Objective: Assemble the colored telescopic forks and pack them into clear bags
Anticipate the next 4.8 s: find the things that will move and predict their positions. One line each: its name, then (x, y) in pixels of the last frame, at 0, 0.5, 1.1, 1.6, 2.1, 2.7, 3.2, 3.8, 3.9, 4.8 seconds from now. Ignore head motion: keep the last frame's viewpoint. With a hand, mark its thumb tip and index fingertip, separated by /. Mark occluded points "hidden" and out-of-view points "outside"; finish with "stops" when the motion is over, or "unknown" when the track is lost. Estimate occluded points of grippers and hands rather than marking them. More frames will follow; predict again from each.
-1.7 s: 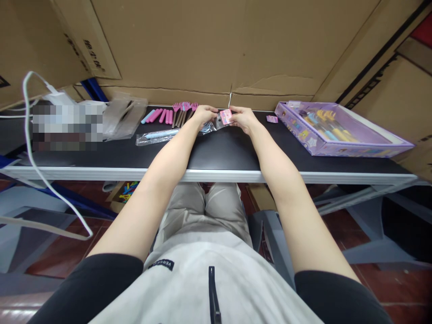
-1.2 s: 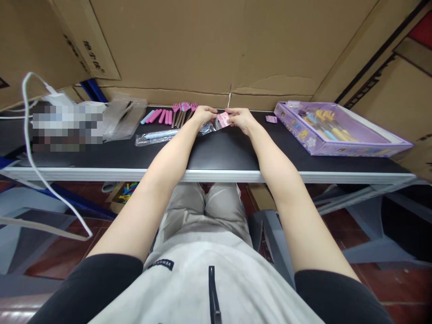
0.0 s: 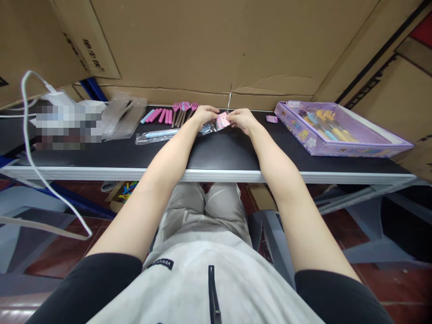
clear bag with blue fork: (174, 134) (174, 133) (175, 133) (175, 133) (175, 133) (176, 133) (183, 131) stops
left hand: (218, 120)/(221, 113) (219, 120)/(222, 113) (220, 121)/(222, 114) (219, 120)/(222, 114) (220, 119)/(222, 112) (221, 119)/(223, 113) (230, 133)/(227, 125) (229, 133)/(227, 125) stops
right hand: (225, 121)/(227, 118) (224, 119)/(226, 118) (220, 118)/(223, 119) (222, 118)/(223, 119) (220, 118)/(222, 115) (222, 120)/(223, 117) (230, 118)/(233, 113) (230, 116)/(231, 115) stops

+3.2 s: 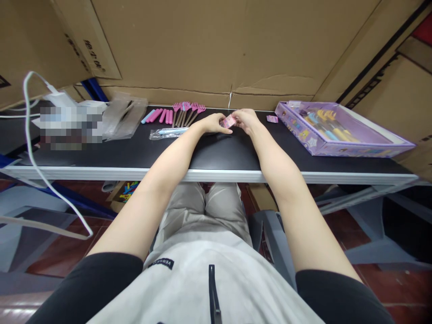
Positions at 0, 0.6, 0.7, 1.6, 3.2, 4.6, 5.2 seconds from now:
clear bag with blue fork: (184, 131) (187, 131) (187, 130) (187, 131) (205, 126) (182, 98) (189, 98)
pink label card: (229, 121) (230, 120) (230, 121) (228, 121) (233, 115) (151, 74) (160, 76)
left hand: (231, 133)/(228, 125) (230, 133)/(227, 125) (229, 133)/(227, 126) (228, 131)/(225, 125) (217, 122)/(217, 115) unknown
right hand: (231, 118)/(233, 113) (230, 116)/(232, 115) (230, 116)/(232, 116) (231, 113)/(232, 112) (235, 114)/(233, 114) (203, 127)/(212, 124) (207, 120)/(216, 119)

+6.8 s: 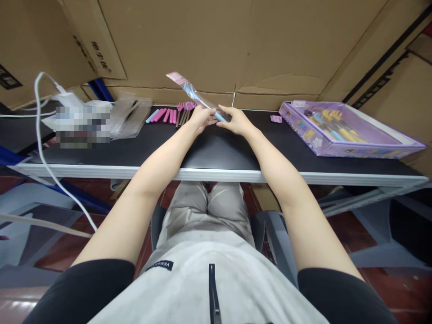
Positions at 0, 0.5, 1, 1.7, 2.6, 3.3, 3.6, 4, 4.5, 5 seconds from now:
clear bag with blue fork: (199, 99) (200, 102) (207, 100) (302, 80) hidden (326, 121) stops
pink label card: (176, 78) (175, 83) (184, 86) (287, 61) hidden (308, 103) stops
pink fork with metal shaft: (199, 115) (199, 115) (199, 115) (199, 115) (199, 115) (199, 115) (199, 115) (200, 112) (206, 117) (219, 122)
left hand: (218, 111)/(215, 103) (217, 112)/(213, 106) (219, 106)/(216, 108) (220, 134)/(223, 116) (220, 135)/(223, 118) (219, 135)/(223, 131) (219, 132)/(223, 128) (198, 122)/(196, 116) (202, 124)/(199, 118) (207, 126)/(207, 126)
right hand: (214, 127)/(213, 106) (215, 120)/(213, 110) (223, 112)/(220, 105) (309, 96)/(308, 84) unknown

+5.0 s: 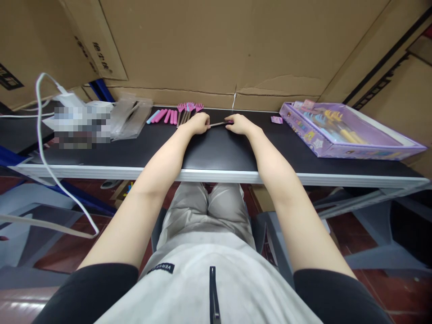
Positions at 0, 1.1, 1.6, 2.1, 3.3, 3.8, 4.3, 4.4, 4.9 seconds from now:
pink fork with metal shaft: (220, 123) (219, 125) (219, 125) (219, 125) (231, 123) (233, 119) (232, 118) (230, 118) (223, 118)
pink fork handle: (175, 117) hidden hidden (174, 118) (199, 112) (200, 113) (201, 115) (199, 116) (190, 114)
left hand: (207, 127)/(208, 127) (191, 114)/(177, 111) (186, 114)/(178, 114) (185, 115)/(179, 113) (196, 114)/(197, 111) unknown
right hand: (227, 127)/(223, 120) (226, 128)/(221, 124) (227, 128)/(221, 125) (227, 128)/(221, 124) (232, 126)/(226, 124) (235, 121)/(229, 120) (231, 120)/(227, 120) (226, 120)/(225, 121) (218, 121)/(220, 123)

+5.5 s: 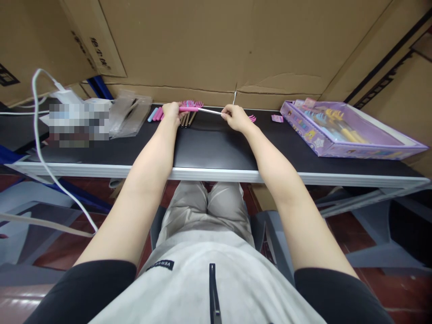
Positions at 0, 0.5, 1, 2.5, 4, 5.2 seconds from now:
pink fork handle: (189, 109) (189, 108) (187, 110) (195, 107) (192, 107) (205, 107)
left hand: (182, 102)/(179, 101) (178, 104)/(176, 100) (176, 104)/(177, 100) (183, 100)/(186, 95) (182, 98)/(184, 99) (192, 94)/(200, 102)
right hand: (219, 115)/(219, 116) (222, 113)/(218, 114) (217, 116)/(217, 117) (216, 114)/(219, 117) (222, 114)/(227, 120) (221, 112)/(225, 119)

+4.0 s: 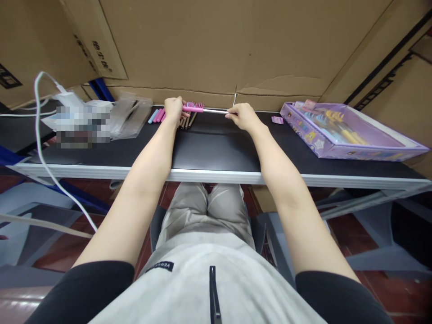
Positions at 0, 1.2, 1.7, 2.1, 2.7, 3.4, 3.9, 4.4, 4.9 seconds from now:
pink fork with metal shaft: (225, 112) (226, 110) (227, 113) (228, 115) (214, 118) stops
pink fork handle: (192, 109) (205, 109) (211, 114) (220, 122) (211, 132) stops
left hand: (182, 100)/(184, 101) (192, 96)/(200, 104) (208, 108)/(202, 118) (224, 121)/(214, 134) (213, 126)/(210, 129) (205, 123)/(205, 128) stops
right hand: (222, 116)/(227, 122) (222, 114)/(226, 120) (228, 114)/(226, 120) (229, 115)/(224, 113) (229, 127)/(225, 122) stops

